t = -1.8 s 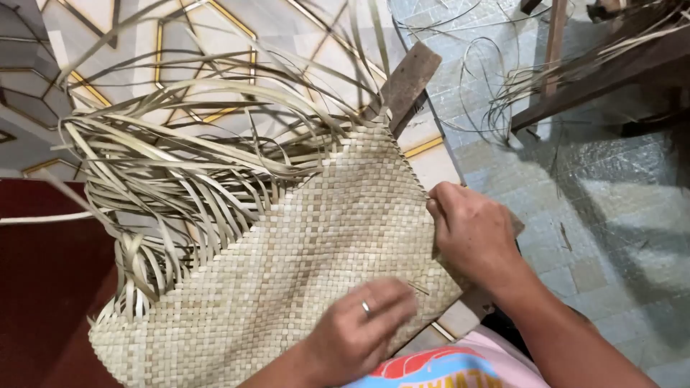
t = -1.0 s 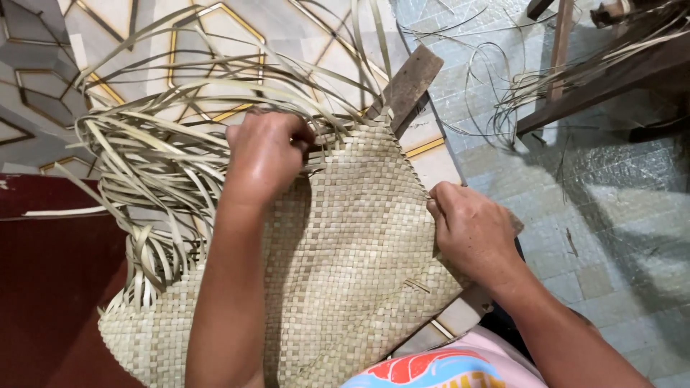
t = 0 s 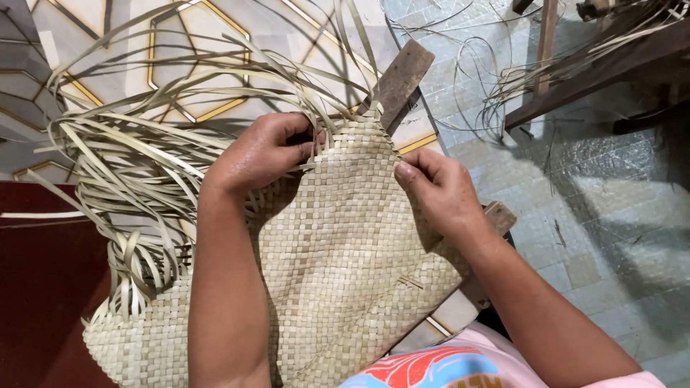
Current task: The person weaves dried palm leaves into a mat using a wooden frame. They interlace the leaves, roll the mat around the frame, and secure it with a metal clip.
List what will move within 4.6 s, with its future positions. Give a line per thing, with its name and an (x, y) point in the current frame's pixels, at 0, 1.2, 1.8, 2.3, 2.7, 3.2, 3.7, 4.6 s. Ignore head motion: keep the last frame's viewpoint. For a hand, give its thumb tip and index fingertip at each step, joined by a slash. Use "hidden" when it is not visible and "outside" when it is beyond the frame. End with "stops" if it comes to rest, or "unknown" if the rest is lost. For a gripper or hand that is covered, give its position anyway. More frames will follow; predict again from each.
left hand: (317, 153)/(307, 154) (311, 160)/(314, 154) (312, 153)/(318, 154) (305, 165)/(311, 156) (310, 158)/(315, 156) (296, 164)/(295, 164) (322, 147)/(323, 140) (309, 155)/(326, 144)
right hand: (404, 170)/(397, 175) (378, 139)/(378, 141) (380, 136)/(382, 137) (413, 108)/(400, 144) (383, 172)/(388, 158) (388, 156)/(390, 159) (391, 154)/(386, 135) (373, 141)/(378, 143)

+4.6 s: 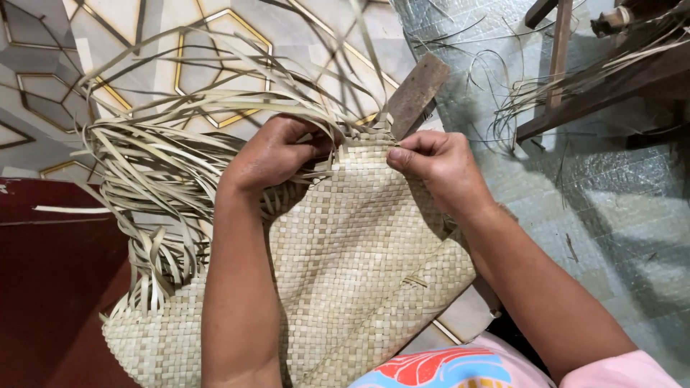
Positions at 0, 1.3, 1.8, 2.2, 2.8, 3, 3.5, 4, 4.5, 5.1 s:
woven palm leaf mat: (315, 250) (316, 250) (318, 251) (317, 250) (323, 250) (320, 280) (285, 339) (294, 326) (298, 325) (301, 312)
narrow wooden slat: (508, 216) (508, 216) (508, 216) (508, 216) (508, 216) (508, 216) (508, 216) (508, 216) (517, 229) (517, 244)
left hand: (325, 161)/(342, 150) (318, 168)/(337, 158) (350, 132)/(354, 120) (360, 127)/(364, 92) (301, 147)/(303, 125) (246, 256)/(255, 259) outside/(355, 382) outside outside outside
right hand: (387, 149)/(391, 151) (390, 140)/(386, 141) (383, 149)/(386, 146) (392, 130)/(390, 152) (407, 120)/(403, 144) (419, 122)/(406, 130) (396, 254)/(387, 267) outside/(386, 356) (516, 262)/(525, 238) (514, 264)/(496, 237)

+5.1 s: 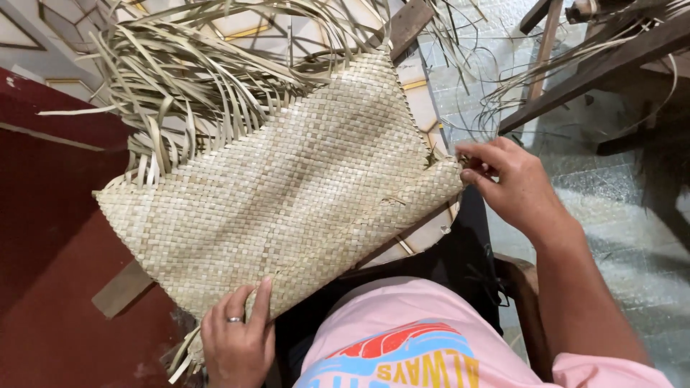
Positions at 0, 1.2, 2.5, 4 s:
woven palm leaf mat: (280, 194) (281, 180) (270, 195) (275, 191)
narrow wooden slat: (474, 163) (467, 159) (188, 370) (188, 370)
left hand: (271, 321)/(265, 280) (278, 312)/(291, 294) (311, 298)/(314, 277) (324, 302)/(312, 277)
right hand: (469, 175)/(457, 149) (454, 180)/(474, 168) (412, 138)/(412, 145) (475, 176)/(473, 169)

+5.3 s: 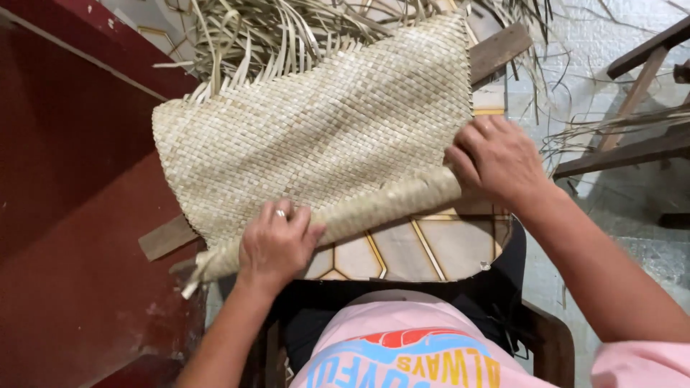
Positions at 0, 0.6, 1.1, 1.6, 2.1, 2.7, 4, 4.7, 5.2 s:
woven palm leaf mat: (318, 145) (317, 141) (320, 136) (312, 140) (313, 134) (311, 129) (311, 124) (318, 100) (329, 92)
narrow wooden slat: (183, 269) (519, 148) (512, 144) hidden hidden hidden (154, 221) (518, 100) (515, 115)
left hand: (326, 226)/(301, 218) (315, 227)/(322, 212) (337, 229)/(340, 207) (335, 222)/(333, 199) (331, 200)/(322, 183) (235, 224)/(220, 226) (331, 200)/(322, 162) (299, 155)/(307, 149) (303, 143)/(306, 140)
right hand: (446, 146)/(464, 146) (420, 220)/(435, 169) (520, 151)/(511, 138) (473, 153)/(490, 122) (438, 165)/(461, 143) (432, 182)/(471, 142) (433, 118)/(452, 118) (341, 138)/(346, 143) (406, 120)/(392, 110)

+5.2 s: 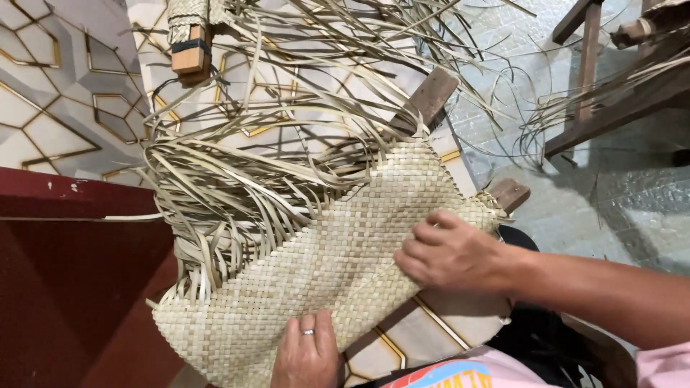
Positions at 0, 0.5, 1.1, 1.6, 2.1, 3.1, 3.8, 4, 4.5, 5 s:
woven palm leaf mat: (329, 253) (329, 259) (320, 254) (319, 265) (285, 271) (270, 280) (293, 273) (290, 268) (297, 258) (312, 252)
narrow wooden slat: (510, 195) (377, 291) outside (475, 169) (451, 161) (432, 163) (470, 166) (468, 153) (470, 138) (462, 151)
left hand: (324, 314)/(325, 309) (333, 350)/(322, 312) (330, 316)/(302, 315) (335, 316)/(296, 292) (317, 329)/(292, 297) (268, 341)/(242, 312) (251, 335)/(250, 317) (286, 345)/(250, 312) (291, 334)/(273, 309) (330, 301)/(326, 250)
right hand: (413, 253)/(396, 250) (460, 220)/(449, 221) (419, 222)/(440, 196) (383, 235)/(391, 219) (326, 314)/(323, 257) (314, 294)/(322, 247) (387, 245)/(359, 228) (375, 217)/(363, 221) (484, 152)/(462, 130) (463, 162)/(446, 149)

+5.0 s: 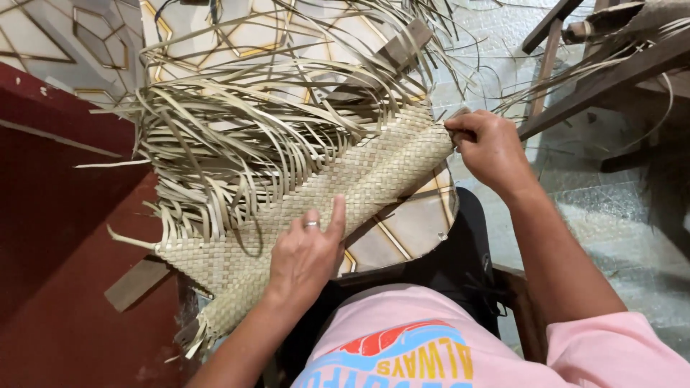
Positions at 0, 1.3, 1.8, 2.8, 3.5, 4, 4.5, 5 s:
woven palm leaf mat: (323, 199) (303, 209) (305, 210) (303, 212) (303, 216) (307, 221) (304, 216) (305, 208)
narrow wooden slat: (459, 127) (191, 331) hidden hidden (458, 137) (442, 129) (450, 118) (441, 105)
left hand: (335, 242)/(340, 195) (372, 203)/(387, 182) (244, 314)/(190, 299) (210, 307)/(219, 288) (216, 297)/(220, 283) (235, 306)/(240, 287) (269, 277)/(268, 251) (289, 293)/(297, 233)
right hand: (459, 137)/(446, 124) (432, 133)/(433, 122) (448, 126)/(438, 120) (445, 138)/(425, 140) (466, 148)/(482, 150) (417, 132)/(448, 125) (432, 114)/(431, 123) (434, 99)/(419, 98)

